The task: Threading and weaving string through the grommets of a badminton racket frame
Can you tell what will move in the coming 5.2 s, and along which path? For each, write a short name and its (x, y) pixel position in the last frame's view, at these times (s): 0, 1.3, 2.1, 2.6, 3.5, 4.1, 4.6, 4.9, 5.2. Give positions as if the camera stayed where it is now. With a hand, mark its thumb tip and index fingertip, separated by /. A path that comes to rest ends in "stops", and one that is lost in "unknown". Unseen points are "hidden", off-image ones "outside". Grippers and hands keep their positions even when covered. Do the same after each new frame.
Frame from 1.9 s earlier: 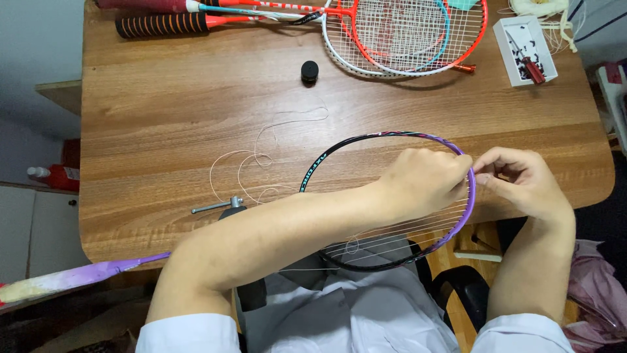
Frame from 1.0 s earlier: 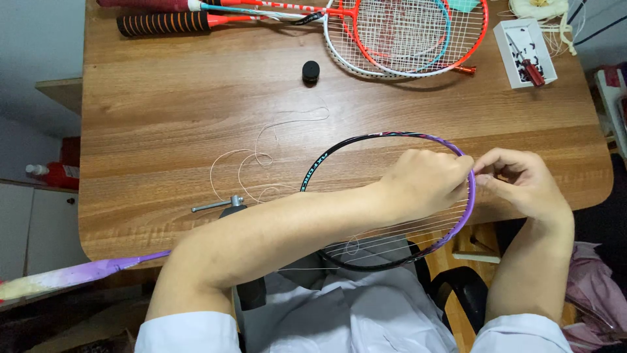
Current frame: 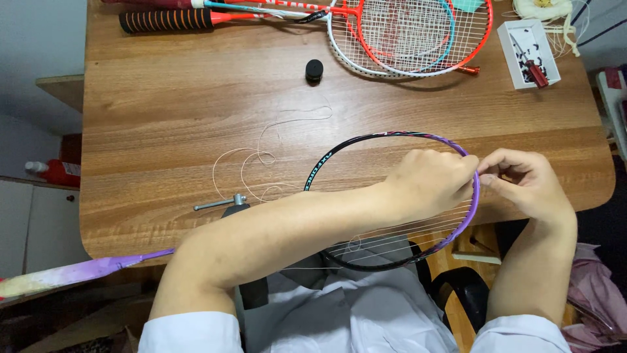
thin white racket string: (269, 164) (268, 164) (269, 164) (269, 164) (269, 164) (269, 163) (399, 206) (402, 202) (385, 194)
left hand: (468, 179)/(460, 175) (470, 183)/(468, 171) (468, 179)/(459, 176) (468, 181)/(461, 175) (471, 179)/(459, 175) (457, 176)/(458, 176) (469, 89)/(451, 100) (423, 110)/(434, 94) (429, 119)/(432, 98)
right hand: (479, 179)/(478, 175) (479, 179)/(479, 176) (478, 179)/(476, 175) (478, 180)/(476, 175) (478, 179)/(477, 175) (479, 173)/(479, 171) (493, 133)/(496, 136) (439, 53)/(434, 51) (393, 61)/(387, 59)

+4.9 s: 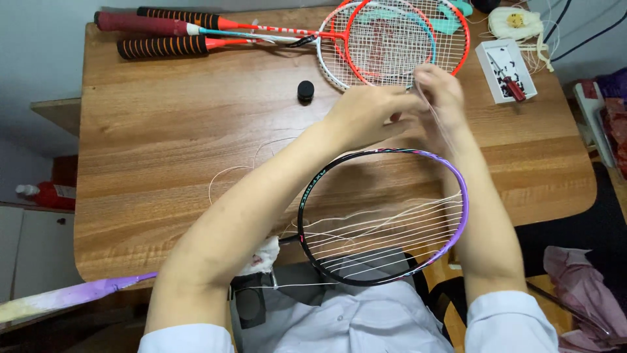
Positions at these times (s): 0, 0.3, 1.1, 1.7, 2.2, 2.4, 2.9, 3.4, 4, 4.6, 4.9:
thin white racket string: (392, 214) (375, 206) (389, 211) (385, 203) (386, 197) (387, 196) (392, 206) (388, 204) (387, 202) (382, 202) (377, 201)
left hand: (407, 125)/(415, 111) (412, 134)/(415, 115) (376, 96)/(369, 94) (351, 76)/(361, 49) (408, 125)/(398, 124) (405, 122)/(396, 124) (379, 96)/(377, 97) (332, 58)/(336, 61) (324, 63)/(329, 61) (394, 115)/(400, 110) (403, 121)/(404, 120)
right hand: (419, 73)/(414, 71) (378, 80)/(372, 78) (397, 77)/(386, 88) (386, 94)/(388, 110) (370, 100)/(376, 114) (369, 107)/(375, 119) (375, 111)/(381, 122) (397, 107)/(391, 123) (393, 109)/(397, 120) (374, 93)/(375, 107) (373, 96)/(371, 112)

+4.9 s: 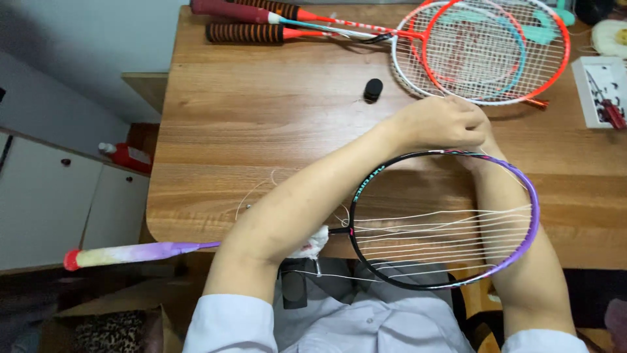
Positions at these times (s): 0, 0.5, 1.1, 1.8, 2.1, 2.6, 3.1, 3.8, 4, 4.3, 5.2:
thin white racket string: (431, 212) (420, 206) (436, 201) (438, 205) (434, 206) (433, 209) (430, 198) (428, 207) (427, 205) (428, 205) (429, 215)
left hand: (475, 132)/(477, 131) (447, 98)/(455, 98) (413, 56)/(416, 62) (474, 124)/(468, 123) (478, 130)/(478, 134) (462, 127)/(470, 124) (434, 79)/(434, 86) (445, 89)/(442, 87) (456, 127)/(459, 116) (450, 137)/(462, 122) (417, 73)/(418, 78)
right hand: (446, 101)/(440, 119) (460, 98)/(445, 119) (463, 108)/(459, 120) (452, 91)/(446, 104) (441, 93)/(436, 106) (442, 100)/(439, 111) (448, 104)/(445, 119) (451, 101)/(450, 111) (447, 98)/(442, 103) (444, 102)/(434, 102) (457, 107)/(448, 120)

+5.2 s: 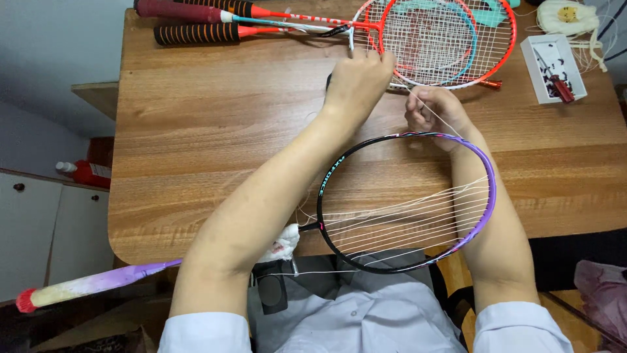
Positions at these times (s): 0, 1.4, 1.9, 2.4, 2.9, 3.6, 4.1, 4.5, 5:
thin white racket string: (402, 204) (395, 186) (400, 208) (401, 206) (407, 206) (411, 205) (413, 204) (423, 200) (429, 197)
left hand: (376, 64)/(378, 69) (417, 125)/(420, 116) (394, 86)/(401, 82) (357, 64)/(366, 63) (379, 73)/(386, 70) (413, 110)/(418, 106) (398, 88)/(393, 93) (358, 44)/(351, 49) (354, 61)/(346, 44)
right hand: (418, 95)/(411, 108) (401, 98)/(397, 101) (409, 80)/(403, 95) (415, 97)/(418, 111) (410, 109)/(405, 114) (388, 127)/(378, 125) (402, 110)/(394, 108) (406, 88)/(403, 72) (458, 65)/(429, 72)

